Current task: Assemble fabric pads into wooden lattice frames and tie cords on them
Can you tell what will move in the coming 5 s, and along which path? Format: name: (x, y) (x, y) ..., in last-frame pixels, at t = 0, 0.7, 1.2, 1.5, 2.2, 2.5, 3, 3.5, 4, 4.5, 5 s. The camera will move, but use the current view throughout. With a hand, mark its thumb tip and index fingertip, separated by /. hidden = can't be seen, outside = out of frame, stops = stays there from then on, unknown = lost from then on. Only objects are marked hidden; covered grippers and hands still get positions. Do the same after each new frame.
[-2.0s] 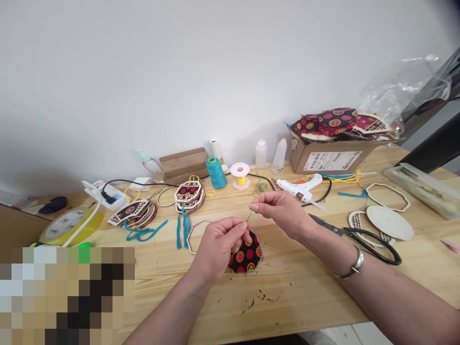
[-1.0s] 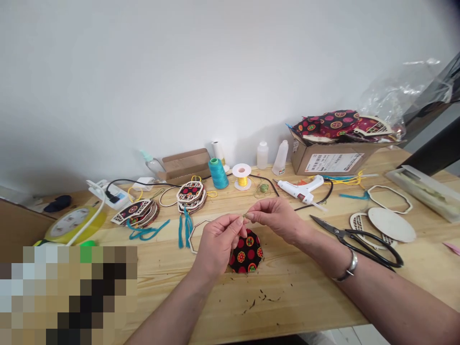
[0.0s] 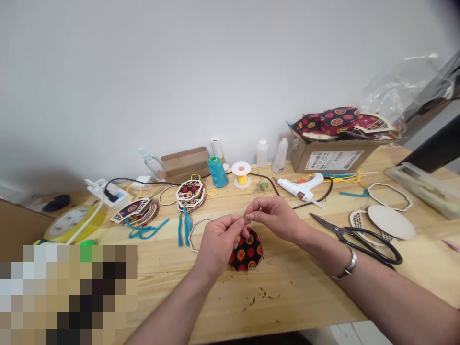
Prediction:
left hand: (246, 219)/(248, 229) (245, 218)/(248, 224) (246, 219)/(248, 228) (246, 217)/(247, 226) (246, 218)/(250, 225) (246, 216)/(249, 223) (247, 219)/(249, 216) (248, 219)/(248, 216) (247, 217)/(247, 221) (248, 219)/(247, 222) (249, 218)/(249, 217)

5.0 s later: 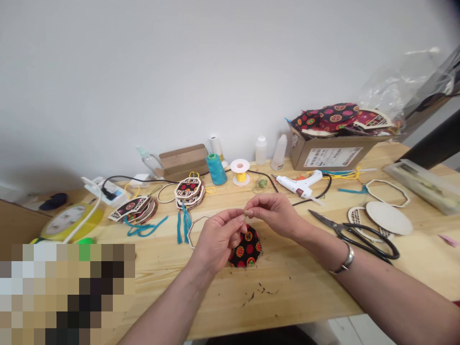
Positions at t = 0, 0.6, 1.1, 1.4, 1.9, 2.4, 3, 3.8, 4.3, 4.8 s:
right hand: (245, 213)/(246, 215) (245, 213)/(245, 215) (245, 209)/(245, 216) (247, 202)/(245, 214) (243, 215)/(244, 219) (248, 211)/(245, 218) (243, 217)/(248, 216) (246, 209)/(249, 208) (243, 215)/(246, 213) (244, 215)/(246, 214)

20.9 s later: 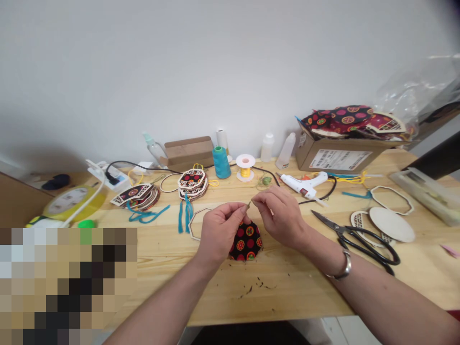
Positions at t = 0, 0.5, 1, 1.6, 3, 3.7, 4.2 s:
right hand: (258, 200)/(254, 206) (252, 199)/(252, 206) (250, 202)/(251, 208) (252, 202)/(252, 208) (249, 204)/(254, 212) stops

